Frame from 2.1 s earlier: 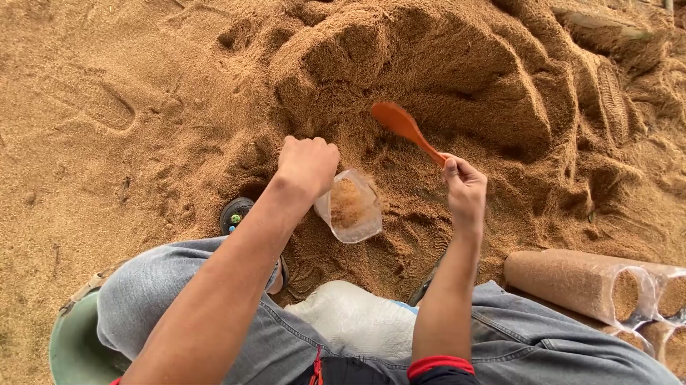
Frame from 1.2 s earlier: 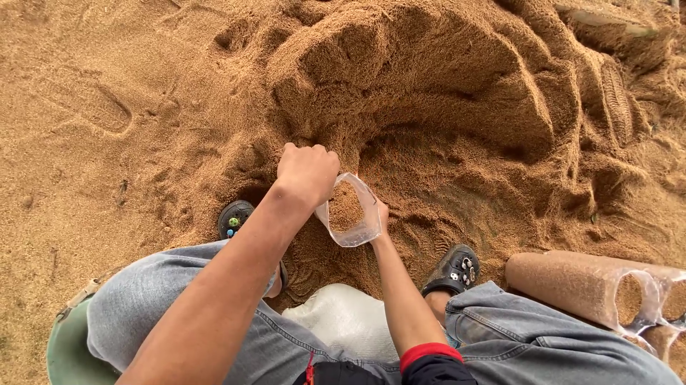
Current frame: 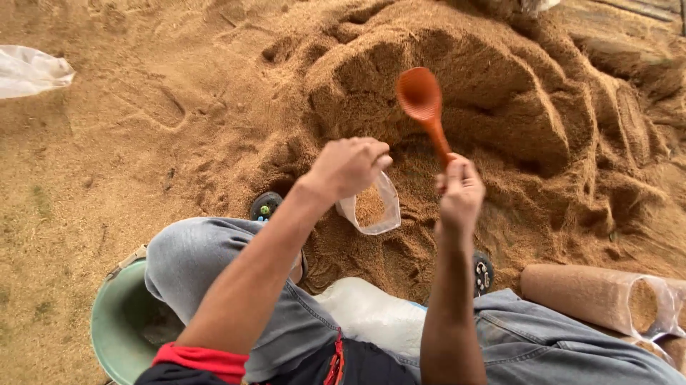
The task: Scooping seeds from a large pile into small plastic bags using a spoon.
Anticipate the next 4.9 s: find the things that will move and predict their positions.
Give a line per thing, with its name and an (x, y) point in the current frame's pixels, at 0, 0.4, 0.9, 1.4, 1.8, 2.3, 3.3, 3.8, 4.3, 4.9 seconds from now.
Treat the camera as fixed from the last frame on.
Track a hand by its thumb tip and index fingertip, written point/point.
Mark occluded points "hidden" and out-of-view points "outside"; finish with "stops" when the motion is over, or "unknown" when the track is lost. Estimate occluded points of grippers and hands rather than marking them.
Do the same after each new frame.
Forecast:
orange plastic spoon: (427, 112) (319, 147) (308, 191) (308, 193) (314, 180) (325, 152) (381, 181) (367, 167) (355, 160) (374, 145)
clear plastic bag of seeds: (371, 203) (379, 197) (368, 208) (383, 211) (392, 213) (394, 211) (400, 210) (399, 210) (384, 207) (395, 209)
left hand: (380, 159)/(386, 156) (333, 165)/(346, 164) (309, 210)/(309, 206) (309, 214)/(305, 210) (312, 188)/(316, 184) (318, 170)/(322, 164) (365, 209)/(370, 199) (376, 200)/(365, 209) (353, 205)/(356, 204) (378, 193)/(378, 202)
right hand: (455, 164)/(440, 158) (341, 198)/(334, 195) (393, 203)/(392, 210) (419, 200)/(413, 206) (425, 197)/(420, 202) (423, 190)/(420, 197) (428, 182)/(427, 200) (424, 181)/(423, 198) (411, 197)/(410, 208) (420, 173)/(410, 178)

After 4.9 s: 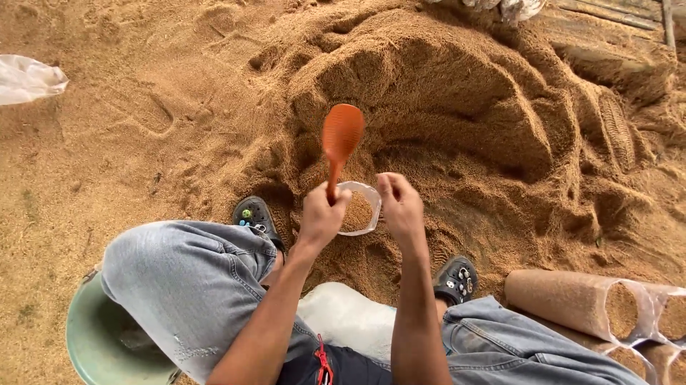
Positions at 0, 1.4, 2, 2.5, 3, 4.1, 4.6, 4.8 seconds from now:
orange plastic spoon: (340, 148) (377, 140) (373, 168) (385, 166) (404, 151) (366, 159) (370, 176) (368, 166)
left hand: (345, 195)/(345, 204) (321, 159)/(319, 169) (324, 157)/(322, 166) (333, 159)/(319, 177) (347, 196)/(325, 201) (332, 177)/(326, 187) stops
right hand: (384, 174)/(377, 180) (378, 161)/(380, 151) (380, 176)/(379, 175) (405, 176)/(397, 173) (404, 178)/(408, 164) (382, 173)/(376, 178) (394, 179)/(391, 182) (389, 177)/(384, 170)

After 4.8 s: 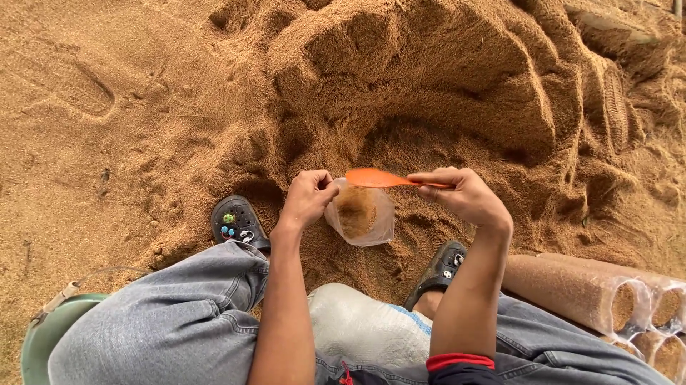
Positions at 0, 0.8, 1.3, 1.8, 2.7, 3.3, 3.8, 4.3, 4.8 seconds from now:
orange plastic spoon: (388, 180) (389, 137) (372, 155) (372, 156) (421, 125) (369, 155) (392, 159) (401, 129) (360, 150)
right hand: (416, 195)/(407, 184) (379, 167)/(389, 151) (385, 176)/(382, 173) (406, 167)/(393, 168) (449, 150)/(440, 147) (381, 174)/(377, 170) (424, 169)/(417, 178) (437, 162)/(428, 153) (367, 183)/(366, 169)

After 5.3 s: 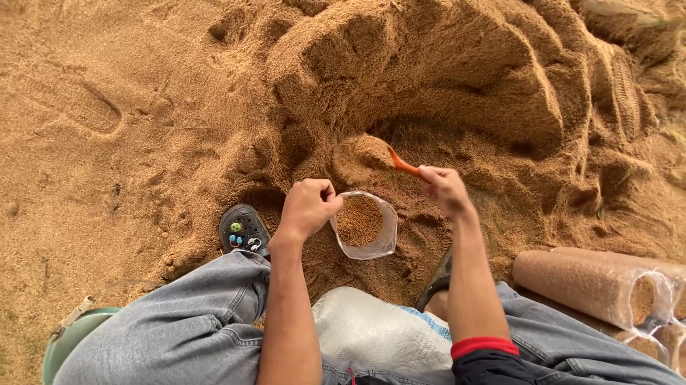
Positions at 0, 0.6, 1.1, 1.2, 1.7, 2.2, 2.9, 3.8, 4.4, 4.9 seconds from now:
orange plastic spoon: (396, 159) (442, 148) (394, 241) (373, 240) (360, 210) (376, 232) (308, 245) (489, 148) (477, 166) (452, 137)
clear plastic bag of seeds: (363, 224) (362, 223) (395, 221) (400, 219) (356, 181) (369, 191) (349, 194) (435, 190) (434, 195) (442, 197)
left hand: (345, 200)/(332, 211) (354, 235)/(334, 241) (375, 224)/(370, 242) (380, 207)/(383, 230) (332, 196)/(334, 225) (347, 198)/(348, 229) (330, 198)/(335, 232) (425, 189)/(424, 222) (409, 199)/(409, 224) (384, 185)/(394, 205)
right hand: (420, 166)/(417, 183) (469, 190)/(461, 179) (376, 263)/(390, 248) (364, 259)/(370, 244) (351, 240)/(343, 242) (339, 250)/(355, 248) (334, 250)/(343, 255) (465, 182)/(476, 186) (476, 201)/(469, 208) (437, 195)/(418, 186)

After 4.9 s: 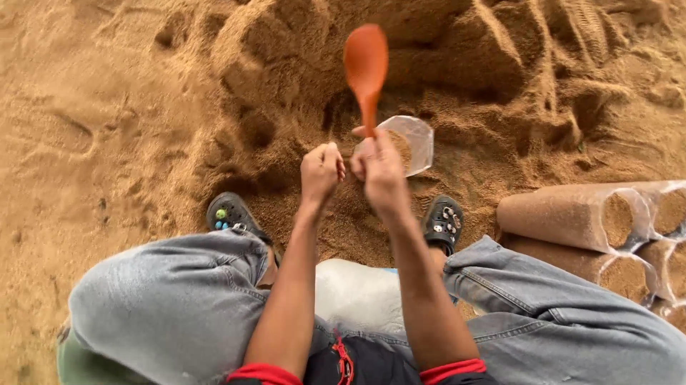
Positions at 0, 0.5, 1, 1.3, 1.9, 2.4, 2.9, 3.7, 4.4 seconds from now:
orange plastic spoon: (367, 78) (341, 165) (326, 149) (361, 149) (333, 168) (312, 179) (327, 160) (367, 131) (336, 151)
left hand: (332, 147)/(345, 164) (284, 164)/(297, 175) (289, 157)/(302, 168) (302, 156)/(312, 167) (297, 157)/(305, 168) (276, 161)/(282, 171) (280, 155)/(285, 168) (352, 167)/(356, 182) (297, 139)/(303, 147)
right hand: (365, 139)/(348, 135) (341, 191)/(335, 192) (341, 173)/(329, 184) (373, 181)/(358, 194) (349, 199)/(339, 204) (313, 190)/(308, 200) (337, 183)/(331, 197) (375, 178)/(358, 185) (330, 183)/(340, 170)

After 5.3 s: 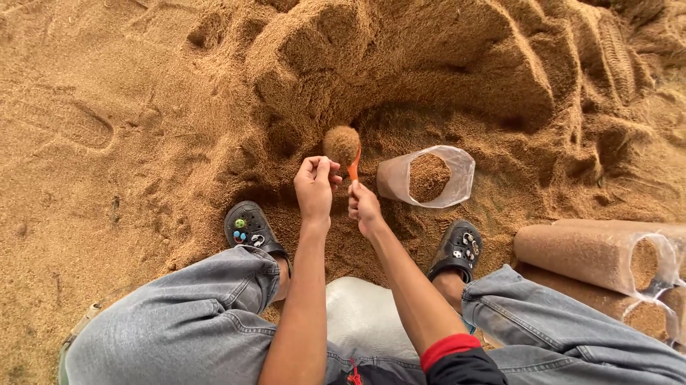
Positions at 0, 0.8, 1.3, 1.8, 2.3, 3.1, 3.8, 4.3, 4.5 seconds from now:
orange plastic spoon: (350, 159) (436, 181) (374, 178) (355, 203) (342, 189) (417, 194) (358, 207) (361, 224) (337, 197)
left hand: (325, 159)/(332, 163) (389, 192)/(393, 204) (331, 172)/(338, 180) (304, 181)/(310, 185) (306, 176)/(313, 181) (321, 176)/(331, 185) (347, 234)/(345, 235) (341, 239)/(338, 242) (326, 223)/(329, 228)
right hand: (357, 180)/(349, 192) (431, 211)/(420, 232) (377, 217)/(363, 210) (360, 231)/(351, 233) (357, 215)/(344, 227) (428, 239)/(405, 251) (485, 253)/(486, 228) (534, 276)/(529, 256) (545, 277)/(540, 255)

